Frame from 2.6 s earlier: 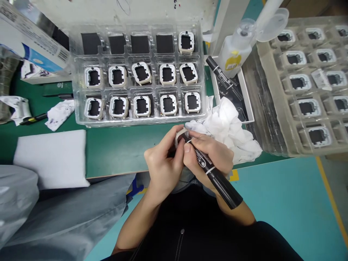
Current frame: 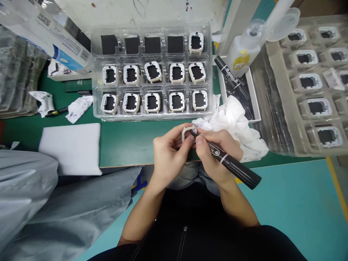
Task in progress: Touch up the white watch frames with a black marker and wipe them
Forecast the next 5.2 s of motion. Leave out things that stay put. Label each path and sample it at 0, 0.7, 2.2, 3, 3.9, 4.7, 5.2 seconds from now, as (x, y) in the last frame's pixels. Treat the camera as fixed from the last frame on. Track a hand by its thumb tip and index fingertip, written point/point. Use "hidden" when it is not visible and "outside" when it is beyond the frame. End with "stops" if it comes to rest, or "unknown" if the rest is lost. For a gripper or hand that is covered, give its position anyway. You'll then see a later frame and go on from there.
black marker: (226, 159) (229, 161) (238, 169) (233, 167) (236, 175) (238, 179) (231, 173)
left hand: (195, 134)/(195, 127) (196, 135)/(195, 126) (194, 138)/(193, 129) (198, 137)/(194, 131) (199, 137)/(198, 127) (196, 139)/(196, 120) (197, 137)/(195, 121)
right hand: (196, 139)/(197, 141) (196, 140)/(199, 140) (200, 156)/(206, 149) (198, 150)/(204, 145) (202, 155)/(207, 151) (205, 159)/(208, 156) (197, 151)/(203, 147)

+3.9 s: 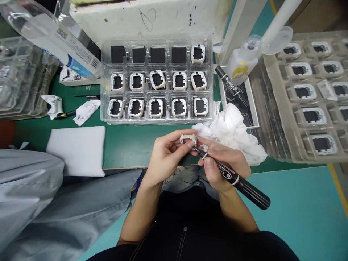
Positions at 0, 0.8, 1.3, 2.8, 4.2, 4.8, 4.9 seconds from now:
black marker: (234, 179) (235, 183) (229, 177) (239, 177) hidden (231, 172) (231, 171)
white watch frame: (188, 141) (186, 141) (188, 140) (179, 54) stops
white watch frame: (197, 53) (197, 53) (197, 53) (197, 53) (176, 122) (192, 141) (192, 141)
left hand: (199, 142)/(199, 132) (196, 143)/(197, 125) (198, 142)/(195, 126) (179, 57)/(173, 39) (192, 118)/(183, 111) (199, 142)/(200, 144) (198, 142)/(200, 143)
right hand: (201, 159)/(206, 156) (204, 163)/(207, 160) (198, 155)/(202, 152) (214, 153)/(222, 151) unknown

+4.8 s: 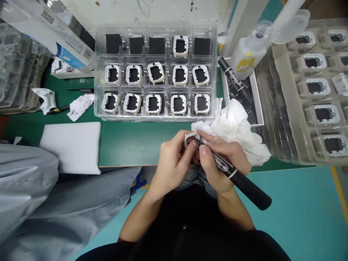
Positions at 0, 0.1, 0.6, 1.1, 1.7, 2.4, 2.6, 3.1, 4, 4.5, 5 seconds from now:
black marker: (234, 174) (233, 173) (234, 173) (228, 179) (223, 181) (229, 177) (228, 178) (233, 179) (234, 176) (235, 175) (230, 178)
left hand: (200, 140)/(201, 143) (199, 140)/(201, 142) (196, 143)/(201, 140) (198, 143)/(201, 139) (196, 142)/(200, 143) (196, 142)/(200, 142) (195, 143)/(200, 141) (201, 142)/(200, 144) (199, 142)/(200, 146) (198, 143)/(201, 146) (197, 142)/(198, 149)
right hand: (199, 148)/(206, 149) (199, 147)/(205, 148) (198, 146)/(204, 148) (199, 147)/(199, 149) (197, 146)/(199, 150) (198, 147)/(200, 150) (198, 147)/(199, 149) (199, 148)/(203, 149) (200, 146)/(204, 150) (200, 146)/(204, 150) (200, 145)/(202, 148)

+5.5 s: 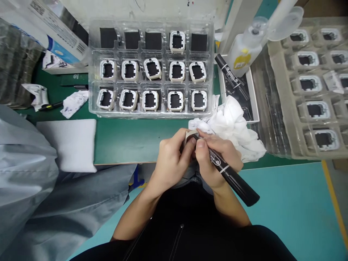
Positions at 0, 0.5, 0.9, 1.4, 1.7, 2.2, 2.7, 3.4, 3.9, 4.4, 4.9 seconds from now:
black marker: (226, 170) (263, 180) (222, 146) (232, 162) (227, 158) (247, 157) (236, 157) (224, 156) (223, 155) stops
white watch frame: (191, 136) (182, 134) (178, 133) (184, 139) (188, 145) (192, 150) (187, 144) (187, 139) (190, 140) stops
white wiping cloth: (232, 127) (232, 127) (222, 125) (223, 129) (223, 128) (218, 129) (223, 129) (229, 129) (230, 127) stops
left hand: (194, 139)/(193, 147) (192, 133)/(191, 137) (188, 133)/(188, 132) (193, 142)/(194, 137) (194, 148)/(198, 142) (194, 151)/(203, 146) (194, 146)/(198, 141) (196, 142)/(199, 141) (197, 143)/(200, 140) (196, 141)/(199, 139) (196, 140)/(200, 139)
right hand: (197, 141)/(199, 143) (241, 150)/(253, 144) (213, 134)/(208, 125) (210, 146)/(224, 139) (208, 144)/(211, 132) (215, 135)/(226, 132) unknown

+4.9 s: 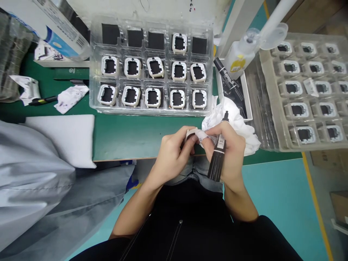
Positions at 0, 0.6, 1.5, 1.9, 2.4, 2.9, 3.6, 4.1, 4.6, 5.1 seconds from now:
black marker: (220, 147) (236, 147) (243, 147) (257, 161) (228, 153) (238, 151) (246, 162) (233, 148) (269, 157) (328, 143)
white watch frame: (192, 134) (189, 133) (187, 134) (191, 137) (189, 136) (200, 130) (209, 134) (207, 134) (209, 138) (217, 122)
white wiping cloth: (229, 123) (222, 123) (223, 125) (225, 128) (224, 127) (228, 126) (233, 131) (230, 127) (235, 132) (247, 144)
left hand: (197, 135)/(200, 135) (198, 133)/(199, 136) (198, 134)/(197, 134) (199, 138)/(200, 139) (197, 138)/(198, 136) (212, 133)/(210, 131) (220, 138)/(218, 134) (218, 138)/(216, 134) (227, 141)/(223, 137) (238, 127)/(227, 123)
right hand: (203, 136)/(206, 141) (211, 130)/(219, 137) (229, 138)/(231, 131) (241, 150)/(250, 139) (225, 150)/(220, 139) (228, 145)/(228, 137) (234, 151)/(235, 150) (230, 146)/(226, 136) (245, 143)/(258, 146) (288, 126)/(309, 128)

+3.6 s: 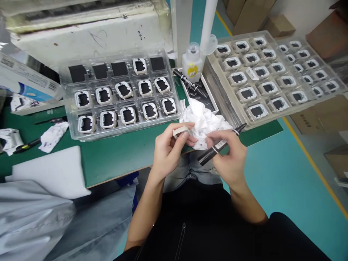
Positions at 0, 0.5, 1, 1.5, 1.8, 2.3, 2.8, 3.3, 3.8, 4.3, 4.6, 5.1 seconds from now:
black marker: (220, 146) (208, 138) (226, 136) (252, 113) (244, 117) (224, 123) (238, 126) (231, 58) (211, 32) (207, 36) (205, 40) (242, 57)
white watch frame: (181, 132) (180, 132) (178, 134) (178, 121) (181, 114) (187, 125) (181, 137) (160, 132) (166, 132) stops
white wiping cloth: (202, 124) (198, 121) (197, 124) (205, 131) (202, 133) (200, 128) (202, 127) (204, 117) (208, 111) (209, 112) (208, 112) (203, 114)
left hand: (190, 133)/(190, 130) (189, 133)/(189, 130) (190, 133)/(191, 131) (191, 120)/(189, 119) (193, 115)/(192, 114) (191, 130)/(199, 122) (189, 137)/(193, 129) (166, 128)/(169, 127) (171, 130)/(176, 129) stops
right hand: (209, 140)/(208, 139) (207, 137)/(198, 129) (209, 130)/(215, 130) (226, 109)/(240, 106) (215, 122)/(230, 105) (214, 123)/(207, 118) (219, 116)/(228, 110) (214, 45)/(223, 54) (211, 41)/(208, 34) (202, 41)/(205, 35) (202, 45)/(203, 36) (219, 48)/(221, 48)

